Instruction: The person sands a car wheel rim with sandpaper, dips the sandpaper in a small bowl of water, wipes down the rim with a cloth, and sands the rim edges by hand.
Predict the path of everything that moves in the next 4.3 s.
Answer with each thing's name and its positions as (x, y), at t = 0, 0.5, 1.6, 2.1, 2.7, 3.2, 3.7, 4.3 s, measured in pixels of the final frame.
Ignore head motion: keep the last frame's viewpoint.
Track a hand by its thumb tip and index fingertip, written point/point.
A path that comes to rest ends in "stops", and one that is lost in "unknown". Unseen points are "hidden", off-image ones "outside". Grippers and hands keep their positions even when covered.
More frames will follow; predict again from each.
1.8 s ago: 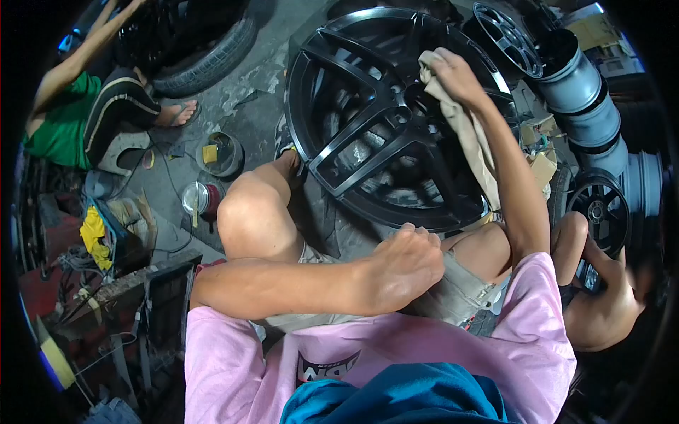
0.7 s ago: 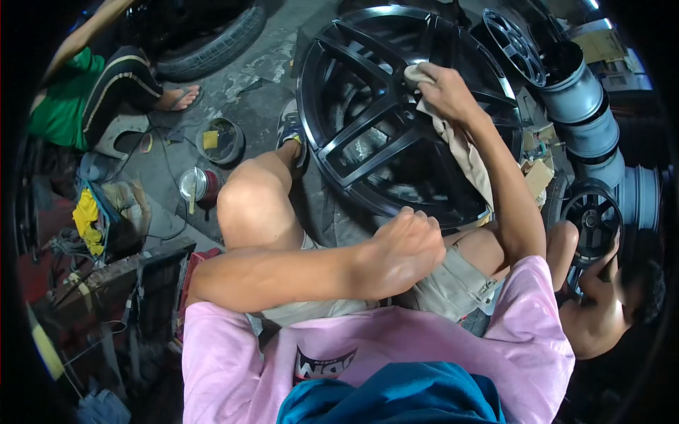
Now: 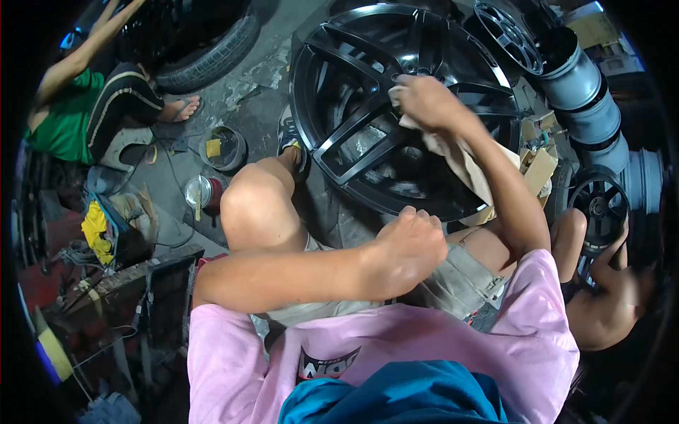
black double-spoke wheel rim: (405, 112) (405, 112) (405, 112) (405, 112) (405, 112) (410, 115) (418, 119) (409, 121)
beige cloth: (456, 151) (465, 152) (433, 143) (419, 162) (415, 141) stops
small dark sandpaper piece: hidden hidden hidden (475, 176) (550, 140) (530, 196) hidden hidden
left hand: (417, 259)/(416, 250) (410, 254)/(413, 245) (422, 256)/(421, 243) (456, 184)/(444, 176) (435, 102)/(412, 106) (389, 119)/(375, 121) (371, 118)/(366, 122) (384, 151)/(379, 158)
right hand: (405, 91)/(404, 91) (401, 129)/(403, 115) (508, 53)/(516, 40) (473, 118)/(444, 116) (551, 142)/(546, 131) (527, 190)/(522, 193) (505, 167)/(486, 186) (505, 116)/(503, 140)

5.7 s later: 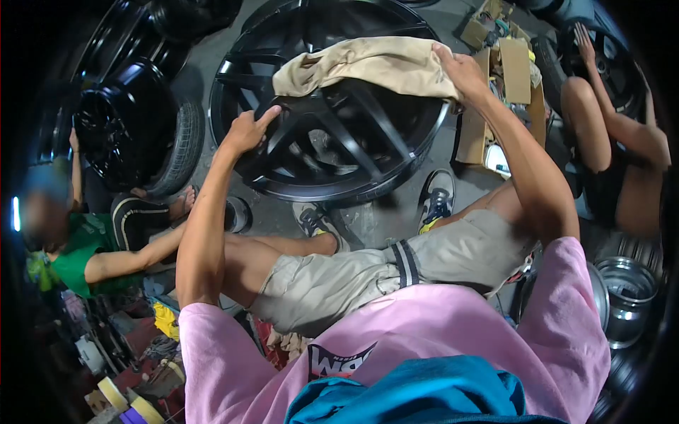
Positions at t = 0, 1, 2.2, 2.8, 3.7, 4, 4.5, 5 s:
beige cloth: (366, 66) (366, 66) (267, 112) (286, 89) (371, 115) (394, 67) (312, 43) (233, 67)
small dark sandpaper piece: hidden hidden (490, 91) (490, 116) (506, 79) (498, 80) (481, 75) (490, 90)
left hand: (280, 108)/(259, 132) (286, 108)/(279, 122) (278, 186)/(265, 146) (288, 123)/(289, 114) (400, 196)/(439, 160) (452, 102)/(471, 86) (291, 6)/(288, 6) (213, 109)/(204, 121)
right hand: (434, 48)/(440, 66) (446, 89)/(459, 114) (486, 91)/(489, 99) (478, 107)/(482, 112) (509, 69)/(500, 75) (503, 73)/(503, 85) (483, 69)/(486, 78) (487, 88)/(490, 99)

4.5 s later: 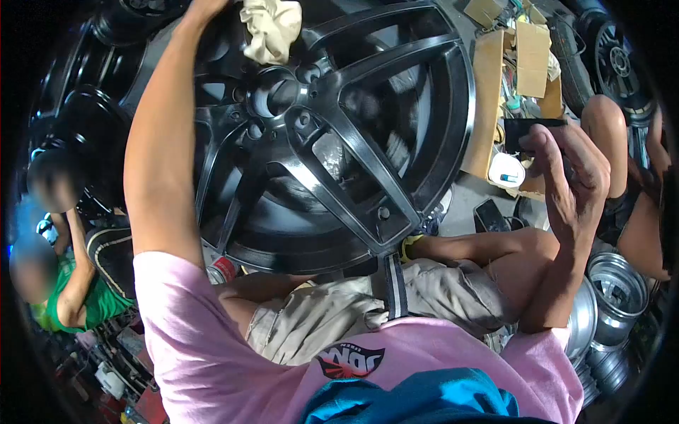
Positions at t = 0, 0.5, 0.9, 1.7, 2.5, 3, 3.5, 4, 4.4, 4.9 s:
black double-spoke wheel rim: (313, 127) (313, 127) (313, 127) (313, 127) (313, 127) (313, 127) (292, 121) (297, 112) (301, 113) (292, 111)
beige cloth: (271, 29) (175, 80) (225, 212) (420, 276) (256, 61) (248, 77) stops
small dark sandpaper piece: (525, 135) (537, 184) (513, 217) (530, 168) (495, 164) (500, 161) hidden hidden hidden hidden
left hand: outside (159, 145)/(156, 155) (261, 266)/(258, 247) (399, 362)/(405, 343) (231, 164)/(204, 127) (243, 217)/(200, 177) (231, 162)/(232, 167) (231, 155)/(231, 167) (254, 180)/(258, 183) (200, 151)/(204, 162)
right hand: (532, 132)/(530, 139) (535, 191)/(531, 188) (531, 224)/(518, 206) (548, 166)/(531, 154) (497, 160)/(500, 163) (494, 158)/(507, 160) (461, 158)/(457, 168) (419, 174)/(427, 187) (444, 124)/(461, 129) (443, 105)/(455, 122)

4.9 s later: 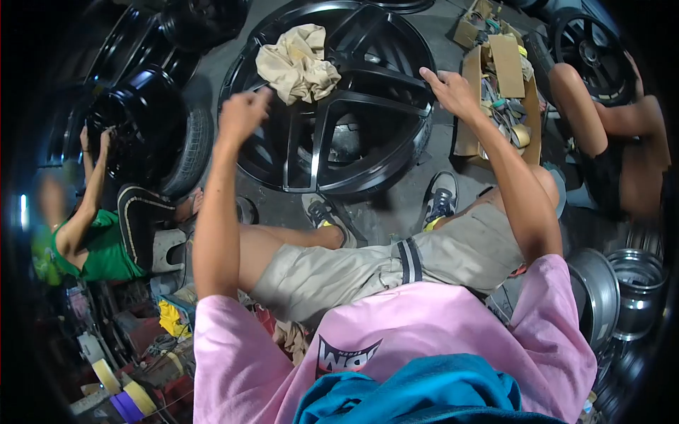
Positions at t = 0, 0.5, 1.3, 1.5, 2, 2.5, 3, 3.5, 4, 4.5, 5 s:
black double-spoke wheel rim: (327, 98) (328, 99) (337, 95) (331, 102) (309, 106) stops
small round water bowl: (236, 214) (236, 214) (236, 214) (236, 214) (236, 214) (236, 214) (237, 214) (265, 199) (260, 199) (269, 196) (269, 196)
left hand: (270, 88)/(265, 107) (260, 96)/(253, 112) (285, 127)/(273, 115) (277, 131)/(271, 119) (358, 136)/(360, 126) (321, 140)/(327, 120) (269, 131)/(265, 121) (260, 174)/(276, 156) (265, 186)/(265, 170) (253, 174)/(258, 166) (264, 188)/(266, 175)
right hand: (421, 71)/(436, 91) (414, 91)/(432, 119) (442, 57)/(456, 80) (455, 103)/(467, 126) (337, 216)/(341, 208) (262, 218)/(265, 216) (252, 215)/(253, 213) (287, 200)/(285, 196) (274, 201)/(274, 197) stops

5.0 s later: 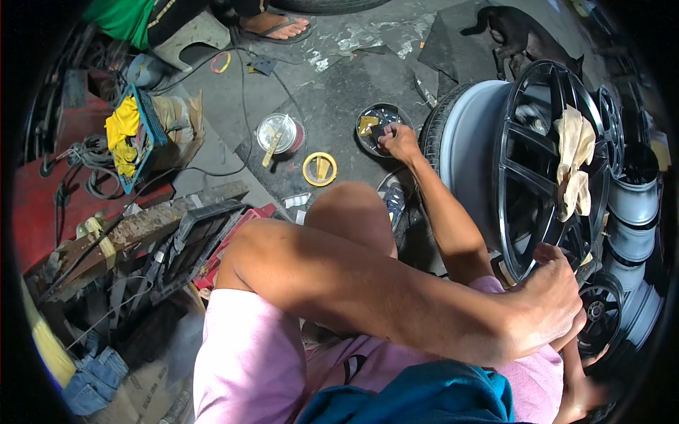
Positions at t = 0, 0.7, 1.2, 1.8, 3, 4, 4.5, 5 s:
small dark sandpaper piece: (379, 132) (390, 143) (379, 152) (374, 149) hidden hidden hidden hidden
blue-grey sandpaper sheet: (261, 65) (261, 65) (261, 65) (261, 65) hidden (361, 97) (466, 239) (440, 263)
left hand: (545, 310)/(545, 285) (543, 308)/(548, 289) (541, 309)/(547, 289) (533, 310)/(534, 296) (322, 27)/(324, 34) (341, 99)/(346, 111) (482, 238)/(461, 227) (572, 280)/(579, 261)
right hand: (379, 139)/(385, 138) (386, 145)/(388, 141) (377, 156)/(378, 148) (373, 156)/(373, 147) (383, 178)/(383, 175) (386, 182)/(383, 179) (449, 251)/(447, 253) (442, 270)/(445, 264)

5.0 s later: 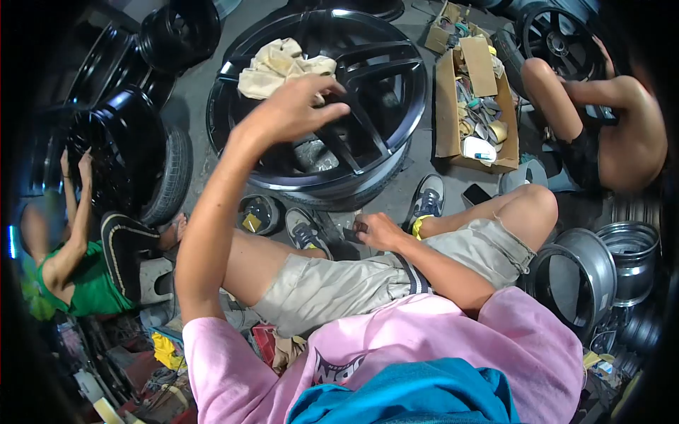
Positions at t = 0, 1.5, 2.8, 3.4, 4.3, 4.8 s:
beige cloth: (280, 68) (280, 68) (280, 68) (280, 68) (299, 76) (359, 99)
blue-grey sandpaper sheet: (351, 233) (257, 239) (257, 216) (260, 209) (395, 172) (400, 163)
left hand: (345, 109)/(340, 92) (334, 275)/(331, 252) (319, 267)/(313, 247) (291, 235)/(286, 231) (341, 68)/(330, 77) (434, 116)/(420, 100)
right hand: (360, 234)/(358, 228) (256, 246)/(258, 236) (261, 215)/(266, 213) (253, 210)/(259, 206) (389, 176)/(389, 170) (392, 166)/(393, 162)

